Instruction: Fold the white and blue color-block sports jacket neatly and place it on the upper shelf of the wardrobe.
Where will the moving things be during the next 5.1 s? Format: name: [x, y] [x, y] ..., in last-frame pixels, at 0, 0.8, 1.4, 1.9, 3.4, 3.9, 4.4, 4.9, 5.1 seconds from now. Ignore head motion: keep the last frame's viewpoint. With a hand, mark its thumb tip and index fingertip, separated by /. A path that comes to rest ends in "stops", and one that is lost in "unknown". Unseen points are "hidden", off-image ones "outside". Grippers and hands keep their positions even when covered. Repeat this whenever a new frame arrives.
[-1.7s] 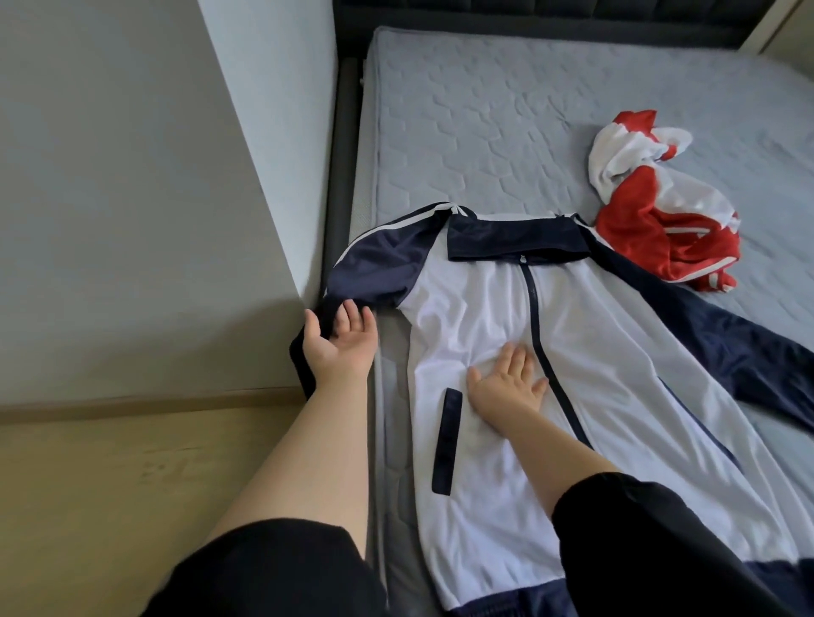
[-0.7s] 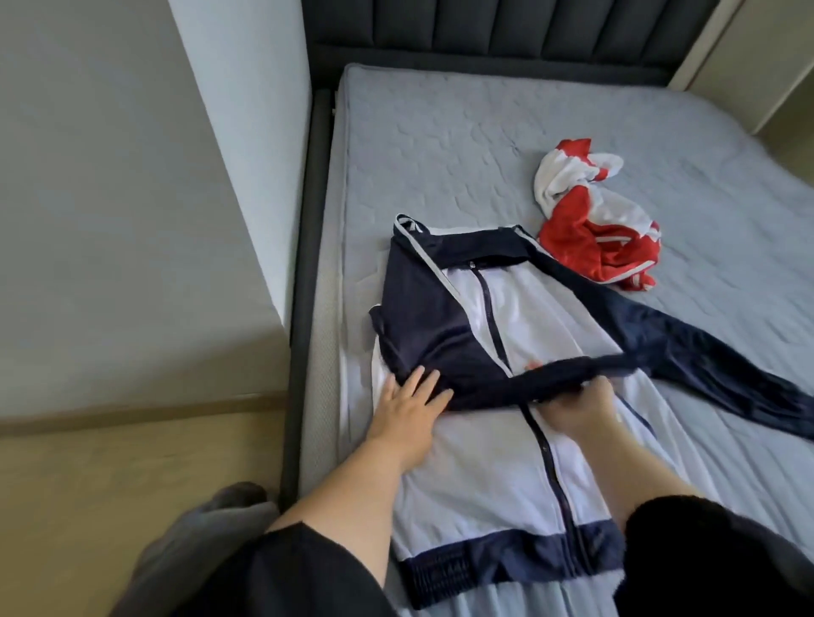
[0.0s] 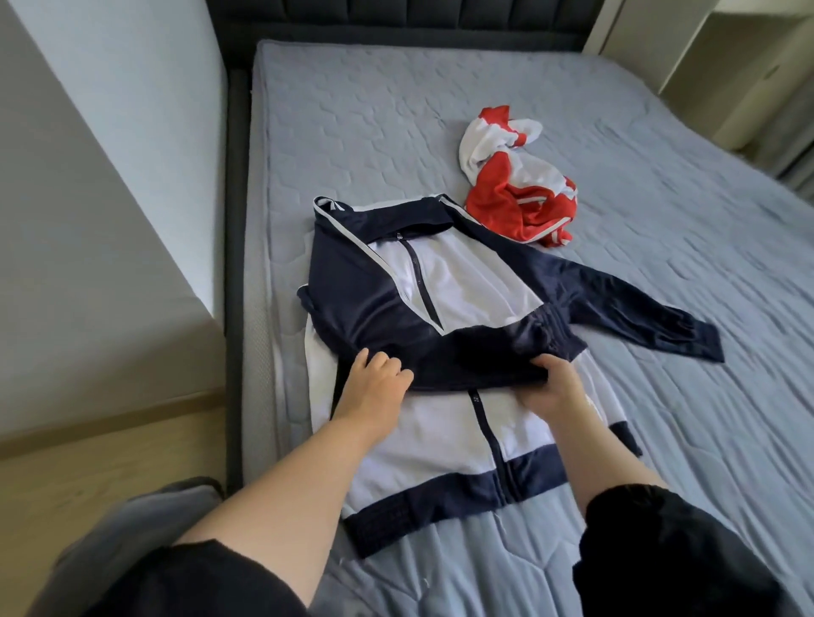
left hand: [385, 389]/[402, 380] [374, 371]/[380, 368] [329, 328]/[342, 320] [312, 280]/[330, 271] [351, 326]/[334, 297] [420, 362]/[415, 326] [455, 405]/[456, 366] [412, 373]/[420, 356] [418, 358]/[425, 369]
right hand: [523, 360]/[519, 352] [591, 428]/[629, 375] [423, 343]/[438, 310] [397, 323]/[414, 302] [408, 314]/[424, 289] [473, 349]/[491, 327] [557, 392]/[585, 395] [496, 341]/[508, 360] [504, 344]/[496, 351]

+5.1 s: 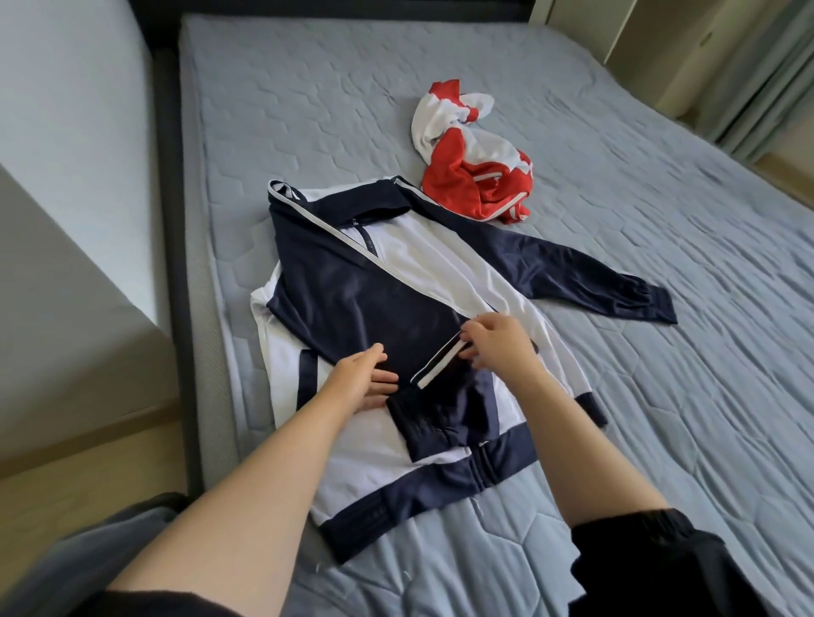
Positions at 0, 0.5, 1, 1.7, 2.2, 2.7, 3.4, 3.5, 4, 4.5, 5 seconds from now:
left hand: [382, 349]/[391, 358] [350, 417]/[354, 414] [362, 419]/[352, 410] [405, 415]/[392, 356] [452, 350]/[448, 310] [443, 354]/[444, 311] [386, 350]/[388, 348] [380, 362]/[387, 352] [382, 381]/[399, 375] [367, 373]/[382, 371] [348, 331]/[349, 313]
right hand: [469, 326]/[461, 334] [450, 369]/[462, 365] [421, 371]/[438, 336] [427, 375]/[435, 341] [547, 299]/[548, 305] [582, 244]/[580, 250] [476, 327]/[482, 320] [462, 322]/[460, 325] [459, 367]/[455, 359] [445, 342]/[439, 342] [456, 308]/[456, 310]

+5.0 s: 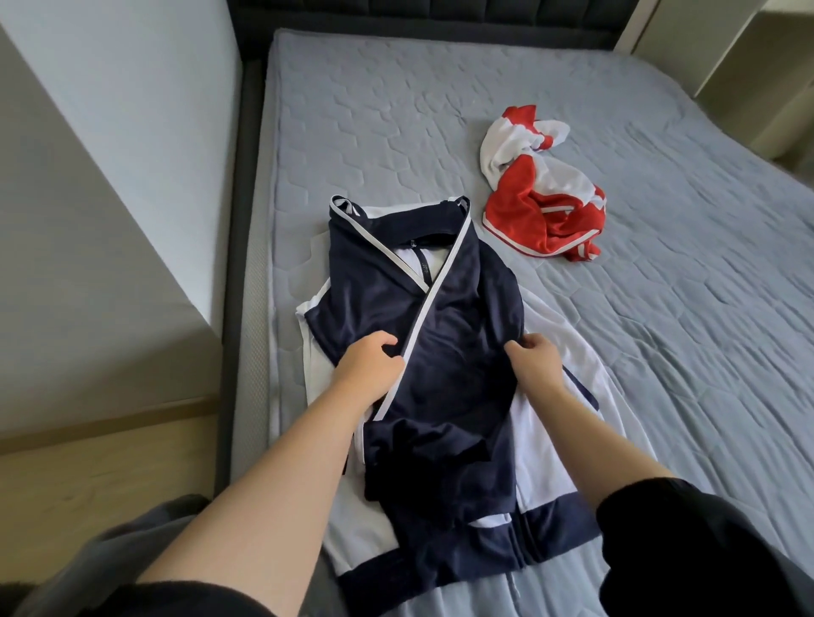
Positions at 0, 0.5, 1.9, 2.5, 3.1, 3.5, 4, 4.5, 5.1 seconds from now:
white and navy sports jacket: [458, 379] [442, 371] [437, 368] [464, 383] [461, 389] stops
left hand: [394, 359]/[397, 338] [442, 292]/[456, 275] [440, 241]/[431, 234] [439, 349]/[418, 342] [376, 441]/[388, 445] [384, 413]/[395, 418] [416, 433]/[425, 438] [391, 429]/[397, 435] [375, 412]/[379, 420]
right hand: [509, 348]/[509, 350] [513, 273]/[506, 283] [514, 282]/[511, 287] [483, 364]/[492, 337] [508, 436]/[469, 386] [480, 472]/[450, 441] [582, 433]/[574, 432] [554, 445]/[529, 462] [537, 447]/[550, 411]

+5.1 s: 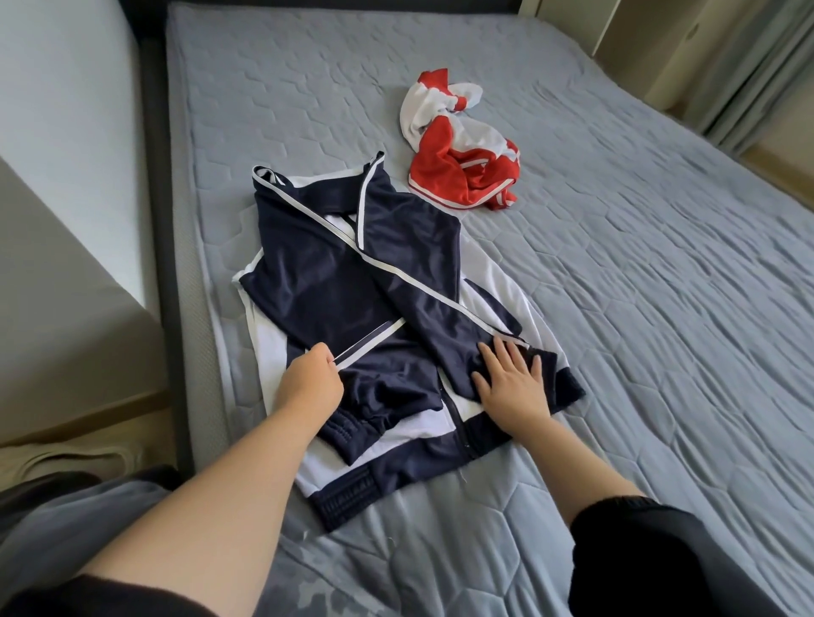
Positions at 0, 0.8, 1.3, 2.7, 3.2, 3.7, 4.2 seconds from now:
white and navy sports jacket: [397, 328] [398, 328] [398, 329] [384, 314] [381, 312] [377, 299] [391, 325]
left hand: [323, 360]/[328, 367] [378, 369]/[370, 335] [396, 385]/[396, 340] [293, 265]/[279, 236] [296, 259]/[277, 228] [288, 243]/[242, 193] [294, 298]/[313, 281]
right hand: [475, 371]/[483, 340] [458, 363]/[468, 330] [475, 358]/[486, 330] [340, 194]/[336, 167] [329, 198]/[310, 171] [351, 184]/[342, 179] [393, 280]/[384, 271]

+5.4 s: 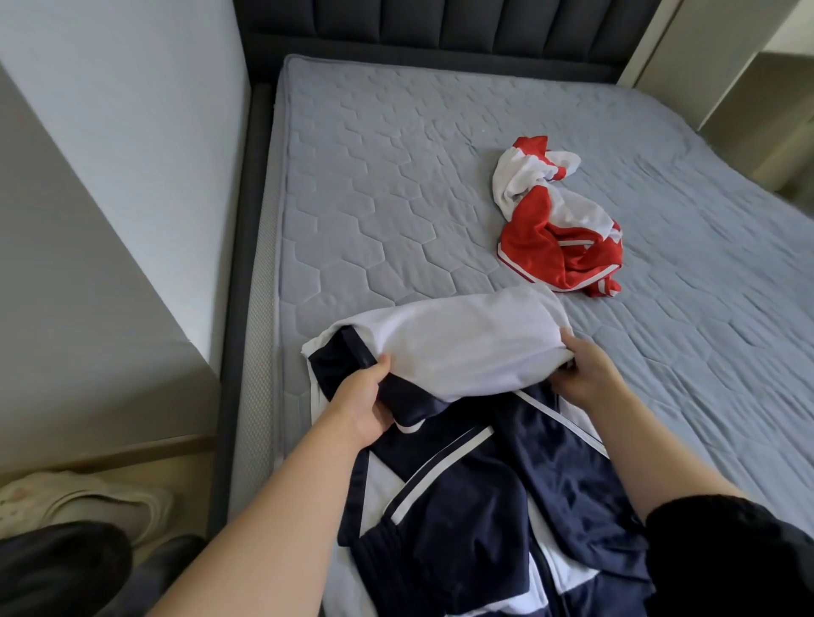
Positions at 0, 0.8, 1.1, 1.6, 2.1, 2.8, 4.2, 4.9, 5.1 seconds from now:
white and navy sports jacket: [483, 433] [481, 439] [479, 442] [477, 437] [475, 439] [478, 440] [475, 441] [472, 415] [476, 428]
left hand: [397, 358]/[409, 361] [416, 378]/[413, 386] [414, 421]/[414, 401] [438, 339]/[428, 305] [413, 365]/[396, 325] [410, 369]/[392, 330] [367, 363]/[355, 352] [352, 418]/[365, 402] [382, 484]/[398, 479]
right hand: [551, 328]/[538, 328] [541, 354]/[532, 358] [553, 365]/[546, 358] [485, 324]/[481, 297] [507, 332]/[519, 317] [553, 296]/[559, 312] [494, 329]/[492, 316] [595, 340]/[589, 328] [613, 428]/[605, 400]

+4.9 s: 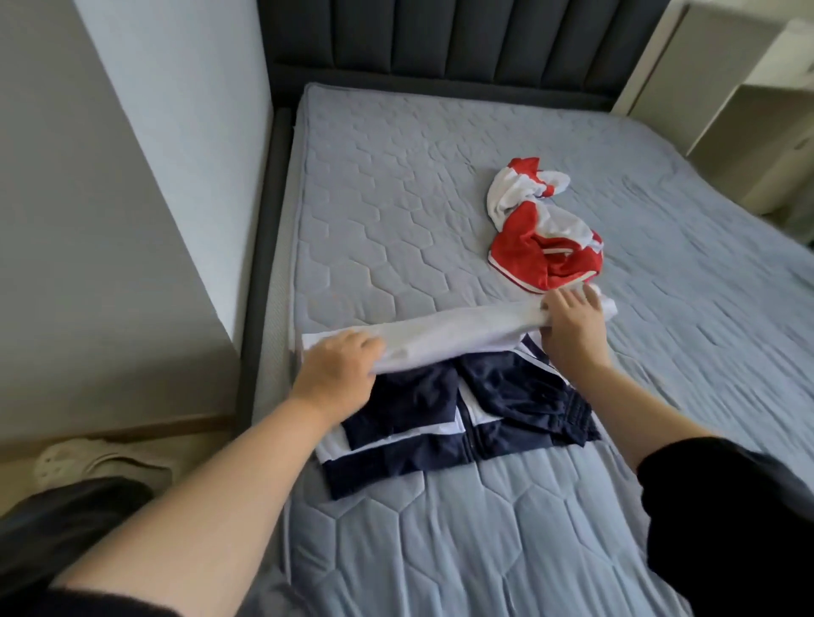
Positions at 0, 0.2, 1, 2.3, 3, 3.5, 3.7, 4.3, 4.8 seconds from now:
white and navy sports jacket: [452, 382] [457, 397] [437, 420] [422, 424] stops
left hand: [352, 379]/[363, 365] [374, 436]/[389, 435] [366, 465]/[360, 429] [352, 404]/[347, 369] [350, 403]/[345, 369] [314, 335]/[289, 325] [311, 327]/[307, 334] [409, 373]/[415, 343] [335, 367]/[298, 327]
right hand: [559, 325]/[553, 315] [576, 403]/[568, 378] [516, 483]/[497, 450] [574, 384]/[565, 395] [503, 399]/[506, 387] [505, 375]/[497, 375] [502, 374]/[494, 384] [475, 378]/[481, 355] [445, 375]/[462, 344]

